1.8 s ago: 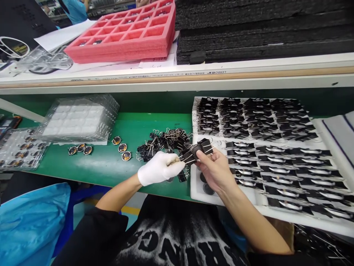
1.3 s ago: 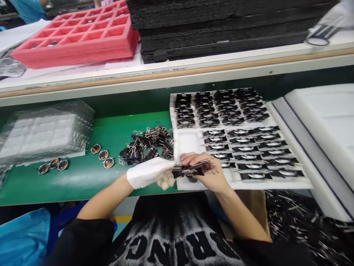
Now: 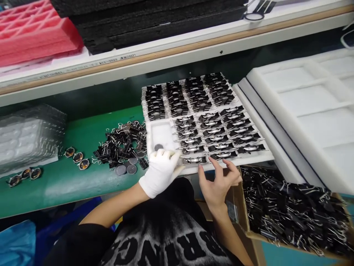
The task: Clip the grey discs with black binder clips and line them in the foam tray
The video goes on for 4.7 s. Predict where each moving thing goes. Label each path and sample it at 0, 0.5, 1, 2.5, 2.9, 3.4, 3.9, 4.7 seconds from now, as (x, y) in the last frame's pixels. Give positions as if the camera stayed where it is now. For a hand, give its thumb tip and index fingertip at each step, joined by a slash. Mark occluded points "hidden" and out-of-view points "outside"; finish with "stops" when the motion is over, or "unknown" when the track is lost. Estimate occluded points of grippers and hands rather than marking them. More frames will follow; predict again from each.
grey disc: hidden hidden (137, 153) (123, 154) (118, 155) (110, 160) (116, 155) (130, 145)
round watch case: (78, 157) (79, 160) (80, 162) (132, 156) (127, 157) (121, 163) (127, 157) hidden
black binder clip: hidden hidden hidden (107, 139) (96, 135) (110, 153) (116, 151) (125, 152)
left hand: (182, 166)/(178, 154) (84, 153)/(86, 145) (83, 157)/(75, 160) (113, 144)/(115, 138) (105, 139)/(102, 132) (114, 155)/(125, 143) (124, 157)/(114, 164) (126, 162)/(120, 172)
right hand: (201, 165)/(210, 160) (161, 157)/(153, 150) (141, 157)/(140, 148) (129, 151)/(129, 149) (126, 154)/(126, 151) (120, 158)/(119, 152) (125, 153)/(124, 148) (134, 146)/(137, 142)

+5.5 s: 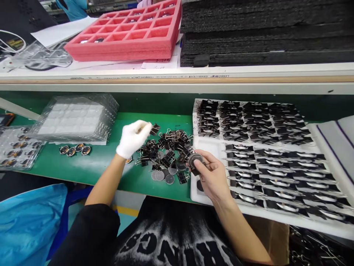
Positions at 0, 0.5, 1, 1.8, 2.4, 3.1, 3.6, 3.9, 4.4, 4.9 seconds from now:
grey disc: (195, 161) (188, 176) (191, 176) (208, 170) (213, 141) (210, 144) stops
grey disc: (200, 185) (200, 185) (200, 185) (200, 185) (204, 186) (210, 186) (176, 169) (173, 170) (162, 163) (181, 170)
round watch case: (125, 143) (125, 143) (125, 143) (125, 143) (125, 143) (124, 144) (124, 145) (120, 141) (158, 165) (179, 173)
black binder clip: (194, 170) (194, 178) (198, 180) (213, 154) (220, 142) (217, 144) stops
black binder clip: (154, 129) (175, 164) (177, 165) (201, 170) (207, 140) (204, 143) stops
left hand: (152, 128)/(151, 133) (175, 169)/(167, 165) (176, 173)/(166, 170) (204, 163)/(190, 179) (206, 143)/(202, 137) (151, 125)/(152, 121) (130, 148)/(128, 142) (126, 139)/(127, 134) (152, 150)/(166, 144) (177, 168)/(185, 147)
right hand: (194, 159)/(194, 154) (184, 179)/(183, 172) (190, 177)/(189, 171) (214, 178)/(207, 174) (206, 188)/(200, 186) (209, 186)/(206, 184) (178, 171)/(178, 165) (174, 171)/(175, 166) (173, 174)/(159, 166) (181, 174)/(179, 166)

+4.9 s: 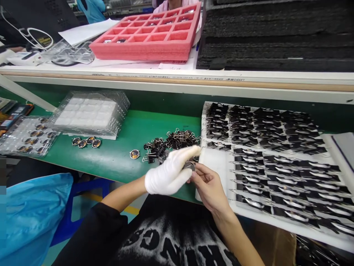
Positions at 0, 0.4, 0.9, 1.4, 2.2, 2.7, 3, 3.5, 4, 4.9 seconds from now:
grey disc: (190, 167) (201, 173) (192, 162) (185, 155) (199, 161) (199, 166) (212, 159) (204, 157) (209, 162) (209, 165)
round watch case: (189, 168) (200, 174) (192, 164) (194, 163) (198, 163) (198, 168) hidden hidden hidden hidden
black binder clip: hidden (181, 137) (178, 133) (180, 135) (185, 156) (183, 164) (186, 158) (195, 162) (205, 171) (206, 172)
left hand: (187, 164)/(197, 144) (181, 141)/(181, 135) (182, 134)/(179, 133) (179, 125)/(182, 128) (186, 164)/(178, 155) (190, 179)/(172, 165) (182, 165)/(170, 166) (186, 171)/(174, 174) (188, 173)/(181, 171) (178, 146)/(168, 139)
right hand: (190, 171)/(187, 163) (202, 172)/(199, 167) (194, 163)/(193, 157) (185, 157)/(185, 153) (200, 164)/(201, 156) (201, 168)/(199, 162) (213, 160)/(210, 155) (206, 160)/(203, 154) (215, 160)/(209, 158) (212, 166)/(208, 163)

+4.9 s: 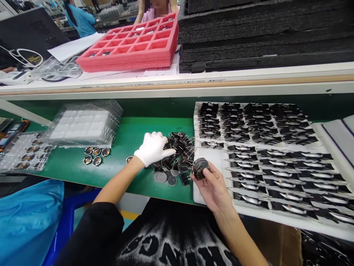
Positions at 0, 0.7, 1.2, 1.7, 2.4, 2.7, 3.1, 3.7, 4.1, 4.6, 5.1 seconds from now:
grey disc: (201, 166) (188, 166) (190, 170) (196, 166) (204, 179) (196, 178) (197, 183) (199, 172) (196, 172) (201, 161) (204, 161)
black binder clip: (198, 174) (190, 176) (187, 179) (199, 174) (213, 181) (210, 183) (206, 184) (209, 172) (206, 174) (211, 163) (213, 162)
black binder clip: hidden hidden hidden hidden (191, 141) (195, 161) (187, 172) (188, 172) (187, 172) (193, 162) (194, 158)
left hand: (172, 150)/(163, 144) (174, 165)/(174, 155) (177, 172)/(167, 171) (177, 159)/(163, 166) (197, 150)/(199, 138) (190, 166)/(196, 149) (187, 180)/(172, 169) (178, 172)/(170, 175) (178, 175)/(168, 177) (196, 162)/(192, 164) (197, 166)/(189, 163)
right hand: (203, 168)/(201, 165) (191, 168)/(185, 162) (190, 175)/(188, 165) (197, 168)/(195, 165) (202, 181)/(199, 175) (193, 181)/(191, 172) (191, 188)/(188, 183) (198, 175)/(196, 171) (194, 176)/(191, 173) (204, 168)/(209, 157) (206, 164)/(210, 155)

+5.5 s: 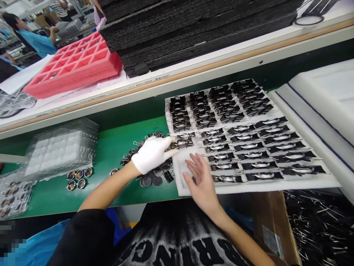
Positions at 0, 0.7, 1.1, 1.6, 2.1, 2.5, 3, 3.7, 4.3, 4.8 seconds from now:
grey disc: hidden hidden hidden hidden (192, 185) (153, 179) (134, 182) (151, 181) (152, 170) (146, 178)
round watch case: (114, 172) (114, 172) (114, 172) (114, 172) (114, 172) (116, 178) (128, 177) (154, 183) (154, 170) (150, 178)
black binder clip: hidden hidden hidden hidden hidden hidden hidden hidden (125, 157) (143, 174)
left hand: (179, 152)/(174, 145) (186, 147)/(175, 146) (177, 154)/(174, 140) (166, 154)/(165, 147) (101, 152)/(104, 147) (122, 181)/(119, 170) (137, 180)/(128, 164) (142, 172)/(145, 167) (119, 153)/(115, 165) (139, 173)/(136, 181)
right hand: (185, 171)/(193, 154) (182, 180)/(174, 176) (183, 170)/(177, 159) (187, 174)/(182, 162) (197, 184)/(192, 180) (156, 179)/(156, 173) (140, 179)/(143, 173) (154, 181)/(154, 175) (151, 170)/(155, 165) (146, 181)/(150, 175)

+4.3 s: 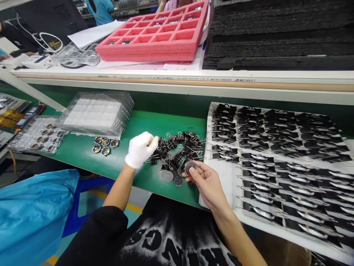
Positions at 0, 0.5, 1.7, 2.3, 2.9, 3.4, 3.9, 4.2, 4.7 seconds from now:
grey disc: (191, 168) (189, 174) (197, 169) (189, 168) (194, 180) (200, 169) (207, 188) (219, 171) (228, 165)
black binder clip: (159, 143) (175, 167) (202, 171) (199, 164) (203, 177) (208, 165) (220, 189) (230, 170) (237, 167)
black binder clip: hidden hidden (157, 153) (164, 155) (185, 178) (190, 174) (194, 186) (206, 168) (218, 163)
left hand: (155, 137)/(148, 146) (172, 164)/(166, 171) (158, 152)/(154, 154) (158, 150)/(151, 160) (184, 181)/(167, 179) (182, 177)/(174, 184) (189, 167)/(186, 192) (210, 174)/(205, 171) (217, 165)/(211, 160)
right hand: (188, 167)/(187, 164) (183, 177)/(184, 172) (201, 176)/(200, 168) (191, 169)/(187, 164) (190, 184)/(190, 172) (199, 169)/(201, 170) (203, 188)/(207, 183) (231, 196)/(263, 184) (214, 204)/(211, 192)

